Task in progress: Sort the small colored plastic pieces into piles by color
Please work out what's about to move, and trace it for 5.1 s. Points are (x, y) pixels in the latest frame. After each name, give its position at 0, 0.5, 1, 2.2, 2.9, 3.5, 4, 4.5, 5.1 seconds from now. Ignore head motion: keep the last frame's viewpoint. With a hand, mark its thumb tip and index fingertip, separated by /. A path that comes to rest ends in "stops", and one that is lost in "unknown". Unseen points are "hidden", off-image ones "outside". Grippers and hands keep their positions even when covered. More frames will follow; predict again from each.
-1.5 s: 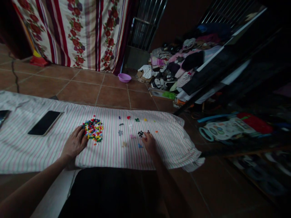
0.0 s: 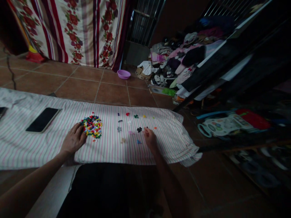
left hand: (84, 136)/(86, 134) (85, 136)/(86, 134) (85, 135)/(87, 131) (83, 133)/(85, 125) (82, 134)/(86, 127) (81, 132)/(83, 124) (82, 132)/(85, 125) stops
right hand: (145, 132)/(143, 129) (142, 140)/(138, 137) (141, 135)/(137, 132) (108, 131)/(103, 129) (103, 129)/(98, 128) (103, 128)/(99, 128) (102, 129)/(97, 126) (99, 130)/(94, 127) (98, 129)/(96, 127)

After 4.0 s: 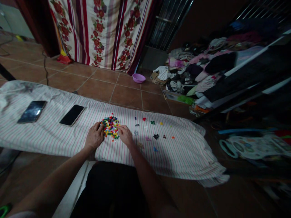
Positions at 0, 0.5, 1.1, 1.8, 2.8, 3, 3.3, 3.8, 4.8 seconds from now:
small white plastic piece: hidden hidden hidden hidden hidden hidden (116, 127) (116, 127) (147, 126)
right hand: (120, 131)/(115, 127) (117, 131)/(113, 128) (116, 131)/(114, 128) (118, 130)/(115, 126) (117, 130)/(114, 128) (117, 130)/(114, 128) (117, 130)/(115, 129) (116, 129)/(115, 129) (148, 127)/(146, 126)

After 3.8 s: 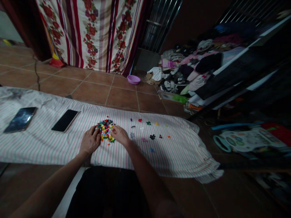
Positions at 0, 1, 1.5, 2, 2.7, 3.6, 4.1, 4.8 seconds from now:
small white plastic piece: (112, 130) (143, 127) (142, 128) (142, 127) (142, 127) (144, 128) hidden hidden
left hand: (99, 135)/(101, 130) (99, 135)/(100, 130) (99, 135)/(100, 131) (99, 135)/(100, 130) (99, 135)/(100, 130) (97, 134)/(99, 128) (95, 134)/(96, 128) (91, 140)/(90, 134)
right hand: (112, 132)/(111, 132) (144, 128)/(141, 127) (142, 131)/(143, 126) (143, 128)/(141, 127) (142, 128)/(141, 126) (121, 136)/(119, 134) (119, 140)/(115, 135) (118, 139)/(114, 136)

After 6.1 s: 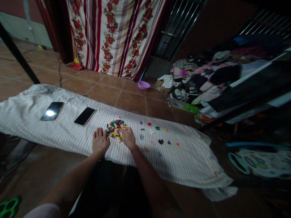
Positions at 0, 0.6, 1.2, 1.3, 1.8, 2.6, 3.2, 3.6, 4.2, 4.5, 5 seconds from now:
right hand: (125, 135)/(119, 130) (121, 133)/(116, 129) (121, 132)/(117, 129) (121, 132)/(117, 129) (123, 132)/(119, 129) stops

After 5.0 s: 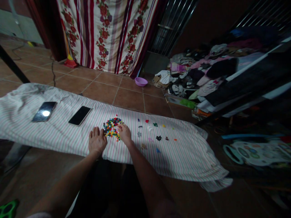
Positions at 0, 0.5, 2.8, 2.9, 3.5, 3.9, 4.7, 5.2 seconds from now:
small yellow plastic piece: (117, 126) (120, 125) (164, 127) (164, 127) (164, 127) (164, 127) hidden hidden
right hand: (119, 128)/(117, 128) (121, 126)/(119, 125) (166, 128)/(163, 126) (166, 129)/(163, 127) (163, 132)/(160, 130) (162, 140)/(158, 138) (124, 133)/(120, 130) (122, 133)/(119, 131)

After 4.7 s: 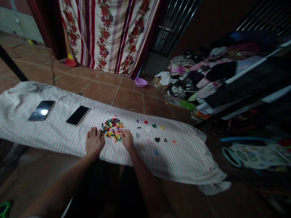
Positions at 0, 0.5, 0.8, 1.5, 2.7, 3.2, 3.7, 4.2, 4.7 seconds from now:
small red plastic piece: hidden hidden hidden (120, 132) (128, 126) (148, 123) stops
right hand: (122, 134)/(118, 131) (121, 134)/(118, 131) (121, 133)/(118, 132) (121, 134)/(119, 133) (128, 128)/(126, 126) (149, 124)/(147, 123) (149, 125)/(147, 123) (150, 123)/(148, 122) (163, 139)/(161, 136)

